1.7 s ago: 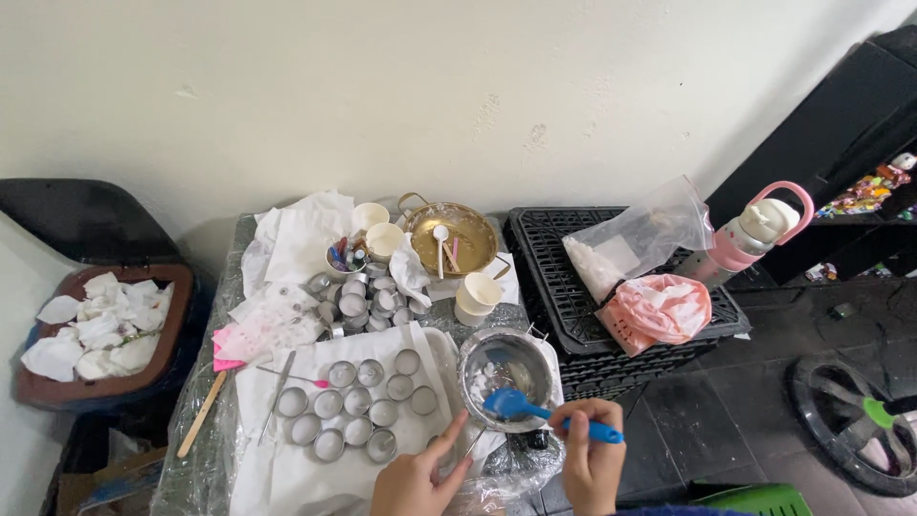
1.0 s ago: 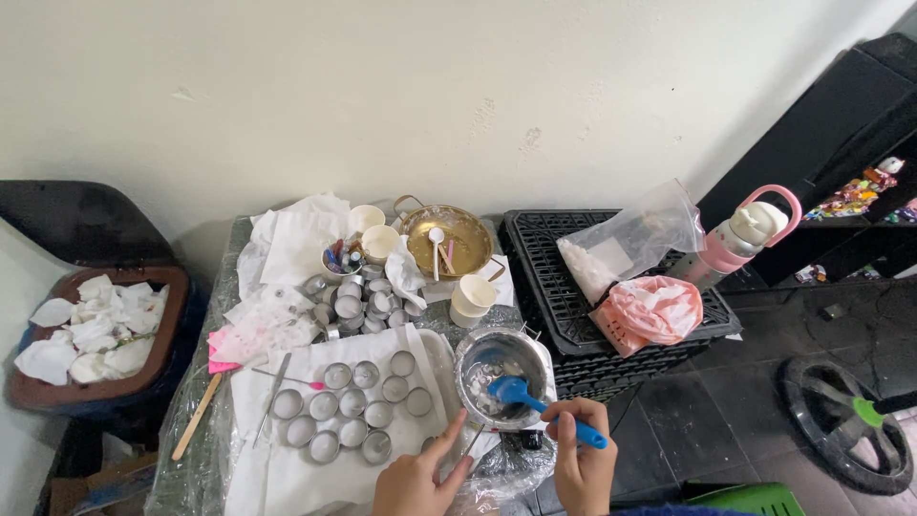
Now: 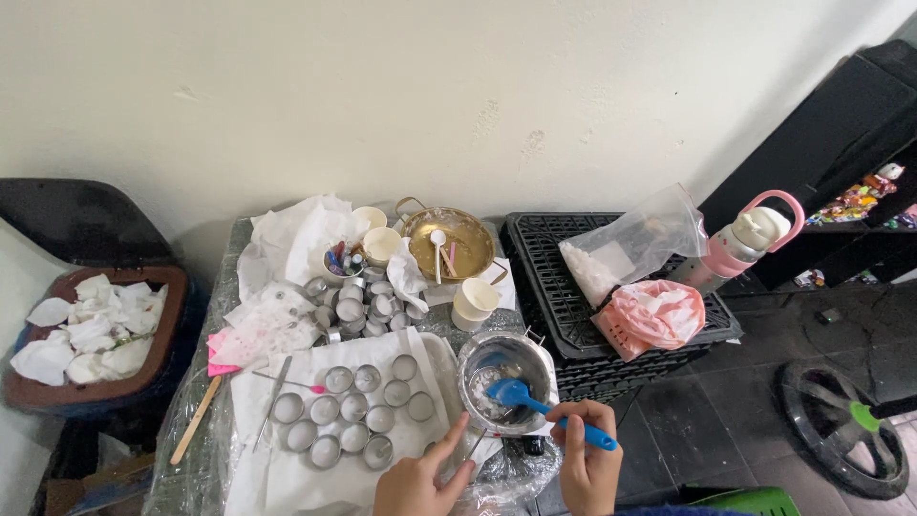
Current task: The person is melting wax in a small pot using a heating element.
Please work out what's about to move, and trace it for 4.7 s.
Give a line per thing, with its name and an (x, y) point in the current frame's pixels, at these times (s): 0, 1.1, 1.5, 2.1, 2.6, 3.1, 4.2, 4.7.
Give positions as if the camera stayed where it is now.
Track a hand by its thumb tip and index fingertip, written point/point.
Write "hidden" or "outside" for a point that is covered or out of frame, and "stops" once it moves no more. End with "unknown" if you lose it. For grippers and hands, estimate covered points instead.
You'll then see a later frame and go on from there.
blue silicone spatula: (547, 411) (565, 408) (560, 391) (546, 403) (566, 395) (569, 380) (568, 354) (531, 354)
left hand: (470, 469)/(466, 412) (468, 462)/(467, 405) (468, 467)/(468, 407) (473, 464)/(475, 408) (479, 456)/(462, 412) (500, 455)/(503, 453) (482, 462)/(470, 442) (478, 461)/(468, 437)
right hand: (576, 414)/(570, 410) (591, 426)/(590, 420) (579, 396)/(580, 382) (558, 402)/(556, 396) (578, 383)/(596, 381) (578, 370)/(594, 371) (582, 345)/(586, 338) (540, 345)/(542, 339)

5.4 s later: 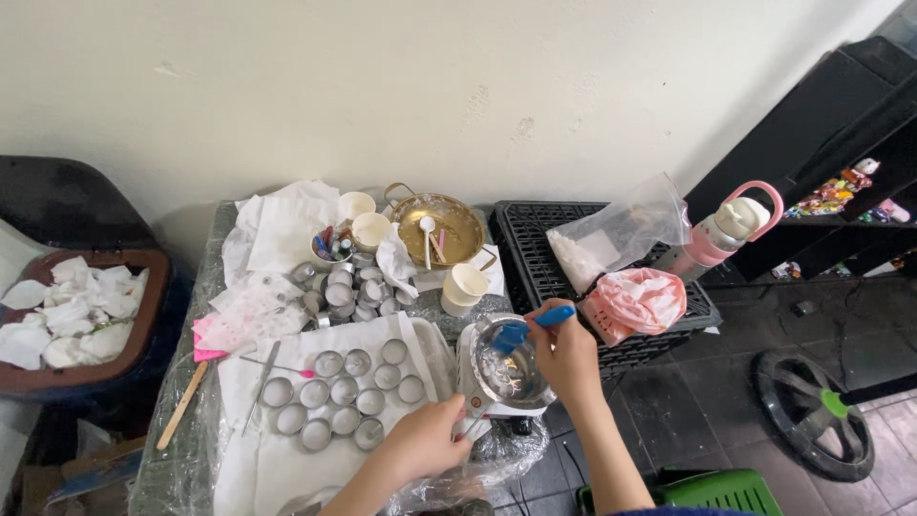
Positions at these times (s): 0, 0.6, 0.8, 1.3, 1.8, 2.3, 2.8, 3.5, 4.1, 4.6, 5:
blue silicone spatula: (530, 327) (528, 362) (551, 354) (552, 353) (564, 368) (574, 367) (550, 373) (532, 366) (541, 381) (542, 387) (550, 398)
left hand: (465, 441)/(458, 416) (469, 432)/(452, 420) (472, 434)/(451, 424) (477, 421)/(445, 426) (481, 429)/(448, 432) (484, 424)/(452, 428) (482, 424)/(453, 428) (481, 435)/(468, 429) (479, 439)/(468, 428) (480, 441)/(470, 432) (484, 448)/(477, 432)
right hand: (533, 323)/(543, 313) (533, 343)/(543, 338) (553, 340)/(556, 335) (563, 358)/(555, 346) (572, 351)/(570, 355) (593, 362)/(584, 364) (569, 376)/(558, 382) (552, 358)/(543, 362) (558, 381)/(554, 375) (555, 393)/(558, 390) (558, 393)/(557, 392)

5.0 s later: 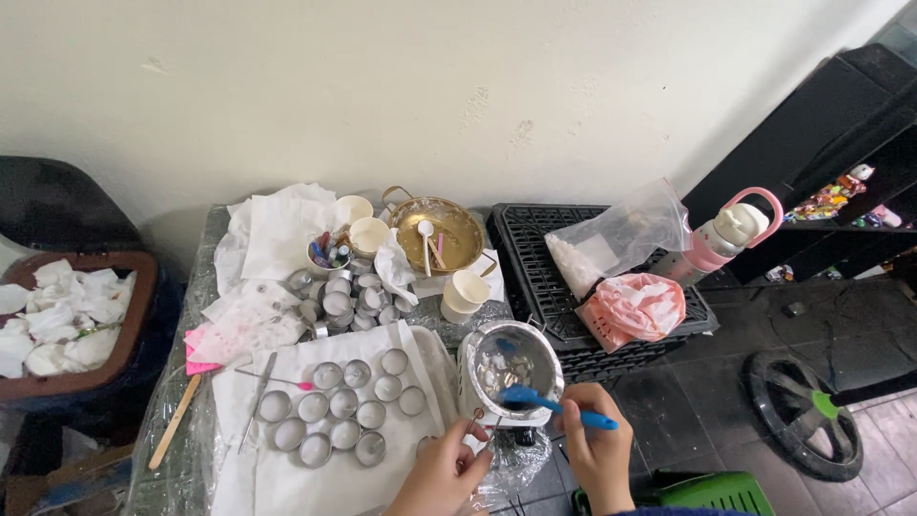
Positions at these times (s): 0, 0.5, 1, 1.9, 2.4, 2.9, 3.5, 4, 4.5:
blue silicone spatula: (556, 409) (552, 396) (544, 404) (542, 397) (579, 378) (545, 348) (537, 348) (533, 354) (568, 383)
left hand: (489, 460)/(482, 442) (490, 465)/(482, 451) (490, 458)/(482, 446) (478, 448)/(474, 398) stops
right hand: (564, 404)/(563, 403) (565, 403)/(564, 402) (562, 402)/(561, 403) (561, 390)/(556, 392) (605, 356)/(594, 367) (567, 317)/(564, 330) (549, 316)/(552, 327) (544, 319)/(543, 332) (581, 358)/(586, 344)

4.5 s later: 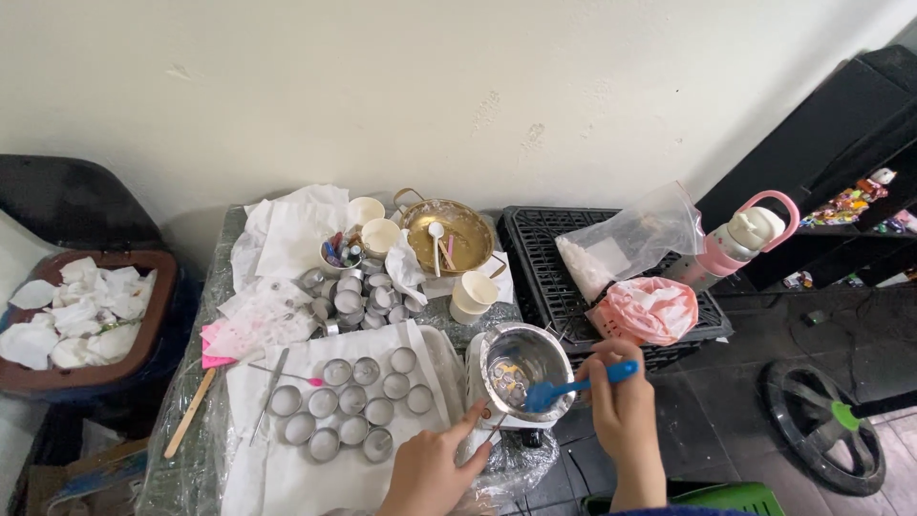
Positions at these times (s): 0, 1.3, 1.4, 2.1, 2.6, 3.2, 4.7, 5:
blue silicone spatula: (577, 387) (549, 366) (544, 369) (568, 377) (557, 375) (580, 367) (570, 400) (540, 352)
left hand: (487, 450)/(487, 398) (486, 447)/(484, 396) (485, 448)/(483, 396) (487, 447)/(484, 398) (488, 450)/(484, 396) (483, 437)/(482, 387) (489, 422)/(466, 414) (489, 430)/(470, 404)
right hand: (591, 362)/(596, 348) (569, 343)/(571, 349) (563, 346)/(565, 351) (593, 350)/(585, 357) (589, 354)/(581, 361) (598, 373)/(593, 361) (585, 370)/(573, 391) (550, 321)/(540, 339)

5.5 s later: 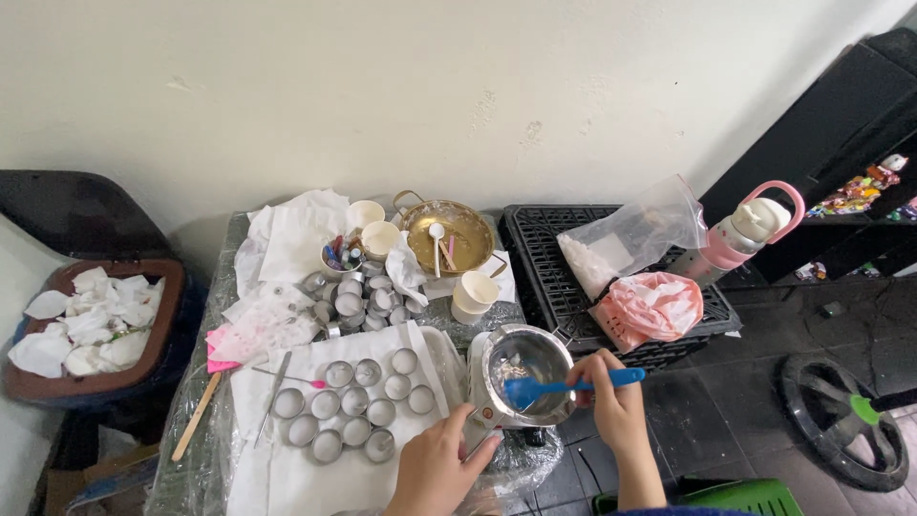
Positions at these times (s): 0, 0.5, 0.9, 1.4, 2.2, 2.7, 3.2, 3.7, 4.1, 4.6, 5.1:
blue silicone spatula: (569, 386) (576, 375) (563, 384) (558, 382) (557, 382) (555, 376) (559, 373) (561, 373) (561, 386) (553, 382) (589, 377)
left hand: (495, 441)/(470, 406) (502, 463)/(499, 450) (495, 451)/(502, 447) (504, 462)/(509, 450) (500, 459)/(509, 455) stops
right hand: (600, 360)/(591, 378) (597, 352)/(584, 372) (593, 350)/(581, 375) (591, 356)/(576, 379) (591, 353)/(574, 374) (585, 345)/(570, 368) (580, 346)/(570, 372) (580, 347)/(565, 370) (583, 348)/(569, 374) (579, 350)/(567, 373) (611, 350)/(595, 369)

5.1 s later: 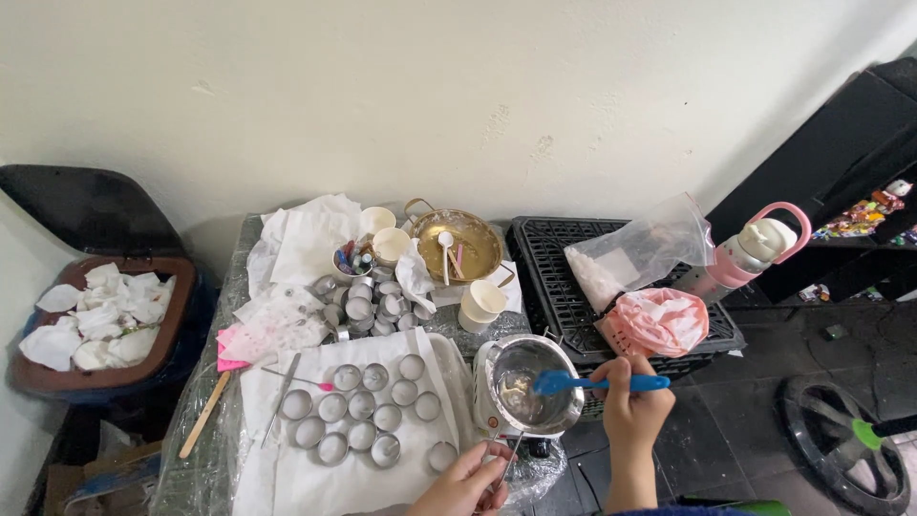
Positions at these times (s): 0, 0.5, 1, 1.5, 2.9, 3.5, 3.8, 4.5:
blue silicone spatula: (595, 383) (560, 374) (556, 386) (552, 384) (553, 383) (566, 403) (560, 404) (581, 408)
left hand: (501, 462)/(511, 461) (508, 476)/(511, 459) (508, 477)/(512, 459) (508, 478)/(511, 462) (507, 478)/(511, 460) (498, 462)/(489, 416) (493, 458)/(490, 415) (529, 499)/(522, 451)
right hand: (617, 356)/(601, 375) (563, 344)/(570, 358) (566, 355)/(563, 372) (556, 352)/(557, 369) (560, 364)/(559, 375) (574, 383)/(579, 392) (567, 387)/(578, 403) (591, 387)/(591, 397)

